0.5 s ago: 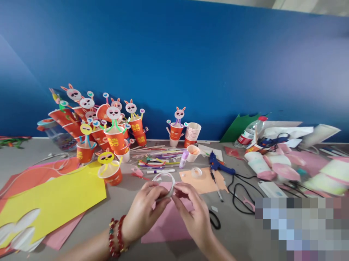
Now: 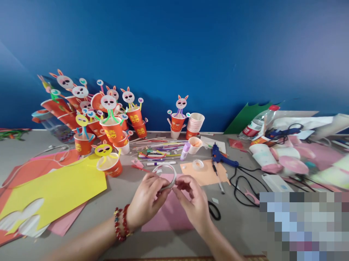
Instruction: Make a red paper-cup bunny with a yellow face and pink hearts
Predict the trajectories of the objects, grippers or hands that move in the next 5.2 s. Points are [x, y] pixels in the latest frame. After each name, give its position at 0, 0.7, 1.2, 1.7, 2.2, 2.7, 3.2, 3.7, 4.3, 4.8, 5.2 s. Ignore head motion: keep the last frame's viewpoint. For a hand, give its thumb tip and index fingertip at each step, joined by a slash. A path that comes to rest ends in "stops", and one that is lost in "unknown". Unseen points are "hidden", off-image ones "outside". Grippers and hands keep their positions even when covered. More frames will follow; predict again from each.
white tape roll: [165, 175] [163, 178] [155, 169] [152, 174] stops
left hand: [168, 188]/[169, 189] [164, 189]/[168, 191] [154, 171]/[156, 171] [165, 190]/[167, 188] [163, 188]/[167, 190] [164, 193]/[163, 195] [163, 188]/[163, 193] [162, 189]/[164, 193] [160, 191]/[163, 195] [162, 188]/[162, 194] [163, 190]/[164, 194]
right hand: [176, 187]/[176, 185] [172, 190]/[173, 194] [178, 191]/[176, 193] [181, 182]/[181, 185] [179, 183]/[179, 185] [168, 197]/[164, 178] [171, 189]/[173, 173] [169, 189]/[170, 191] [167, 189]/[169, 190] [169, 188]/[165, 188] [168, 189]/[168, 189]

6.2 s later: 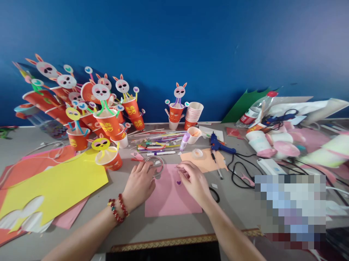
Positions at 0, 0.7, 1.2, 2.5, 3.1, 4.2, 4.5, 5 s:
white tape roll: [154, 166] [158, 166] [160, 171] [161, 176] [148, 165] stops
pink paper circle with heart: [179, 169] [181, 168] hidden hidden [182, 173] [168, 165] [172, 162] [171, 163]
pink paper circle with heart: [178, 183] [178, 183] [178, 183] [178, 183] [178, 183] [169, 184] [170, 184] [168, 180]
left hand: [151, 178]/[157, 172] [157, 177]/[160, 176] [163, 181]/[166, 182] [161, 182]/[163, 186] [151, 171]/[153, 170] [168, 183]/[168, 182] [167, 186]/[171, 185] [168, 180]/[169, 183]
right hand: [181, 171]/[176, 169] [180, 170]/[177, 169] [172, 177]/[171, 176] [171, 185]/[170, 189] [187, 179]/[181, 176] [172, 186]/[169, 168] [172, 182]/[174, 166] [173, 181]/[173, 166]

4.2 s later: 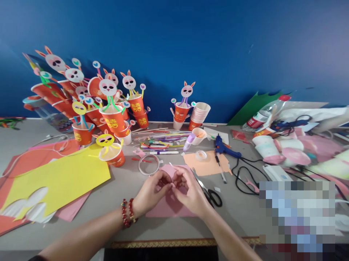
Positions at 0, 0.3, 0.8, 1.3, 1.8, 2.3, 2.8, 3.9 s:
right hand: [174, 187]/[172, 169] [175, 183]/[178, 167] [176, 182]/[177, 167] [176, 182]/[176, 169] [175, 180]/[176, 183] [175, 179]/[176, 182] [175, 179]/[176, 183] [173, 180]/[176, 187]

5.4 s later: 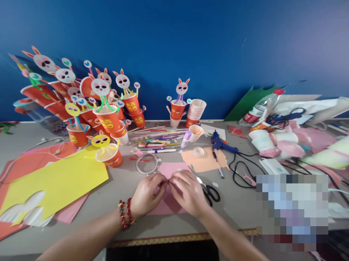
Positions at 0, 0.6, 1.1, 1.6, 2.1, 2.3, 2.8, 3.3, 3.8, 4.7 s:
red cup bunny with yellow face: [109, 154] [109, 154] [109, 154] [109, 154] [109, 154] [109, 154] [109, 154] [109, 156] [138, 178] [166, 187]
pink paper circle with heart: [168, 182] [167, 184] [170, 184] [169, 185] [170, 183] [169, 181] [175, 175] [172, 177] [173, 193] [176, 175]
left hand: [164, 183]/[167, 186] [165, 183]/[166, 186] [167, 181]/[166, 185] [168, 182]/[167, 186] [167, 180]/[164, 184] [167, 179]/[164, 182] [115, 157]/[109, 153] [108, 160]/[90, 144] [135, 182]/[130, 164] [158, 172]/[163, 171]
right hand: [173, 183]/[169, 185] [177, 179]/[175, 183] [177, 180]/[174, 180] [175, 184]/[176, 188] [173, 181]/[175, 183] [172, 181]/[175, 184] [179, 175]/[181, 181] [176, 177]/[178, 183] [176, 196]/[181, 196] [177, 175]/[181, 178]

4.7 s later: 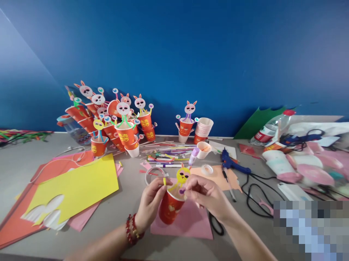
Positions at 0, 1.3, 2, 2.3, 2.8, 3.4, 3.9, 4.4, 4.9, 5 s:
red cup bunny with yellow face: [173, 203] [167, 204] [168, 204] [168, 205] [168, 205] [168, 205] [168, 206] [166, 203] [162, 187] [163, 188]
pink paper circle with heart: [183, 191] [162, 177] [164, 177] [164, 177] [163, 178] [165, 180] [165, 181] [160, 175] [149, 167] [150, 168]
left hand: [165, 186]/[171, 186] [163, 183]/[168, 182] [164, 184]/[168, 182] [164, 184]/[168, 182] [165, 186]/[171, 184] [165, 188]/[171, 188] [166, 189]/[172, 189] [160, 182]/[165, 183] [152, 174]/[154, 171] [152, 175]/[154, 171]
right hand: [183, 190]/[187, 194] [164, 176]/[167, 181] [164, 178]/[167, 180] [164, 178]/[167, 179] [163, 179]/[165, 180] [163, 181]/[167, 182] [164, 182]/[167, 183] [192, 167]/[191, 162] [189, 185]/[188, 186] [191, 189]/[190, 190]

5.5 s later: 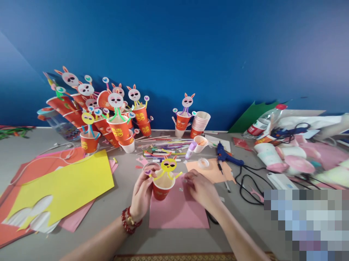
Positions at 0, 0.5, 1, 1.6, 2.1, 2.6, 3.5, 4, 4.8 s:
pink paper circle with heart: [184, 181] [183, 180] [190, 178] [187, 202] [184, 213] [181, 207] [184, 211] [186, 214] [187, 216]
pink paper circle with heart: [148, 173] [148, 180] [149, 186] [143, 184] stops
left hand: [153, 176]/[155, 178] [156, 187]/[160, 180] [156, 191]/[158, 172] [175, 223]/[177, 207] [180, 210]/[179, 218] [179, 209]/[179, 215] [181, 210]/[181, 217] [183, 210]/[182, 219] [185, 218]/[181, 221]
right hand: [192, 183]/[185, 181] [189, 182]/[186, 181] [189, 179]/[191, 177] [188, 205]/[188, 198] [190, 210]/[190, 213] [188, 208]/[183, 209] [190, 209]/[186, 215] [200, 195]/[201, 200] [193, 213]/[192, 215]

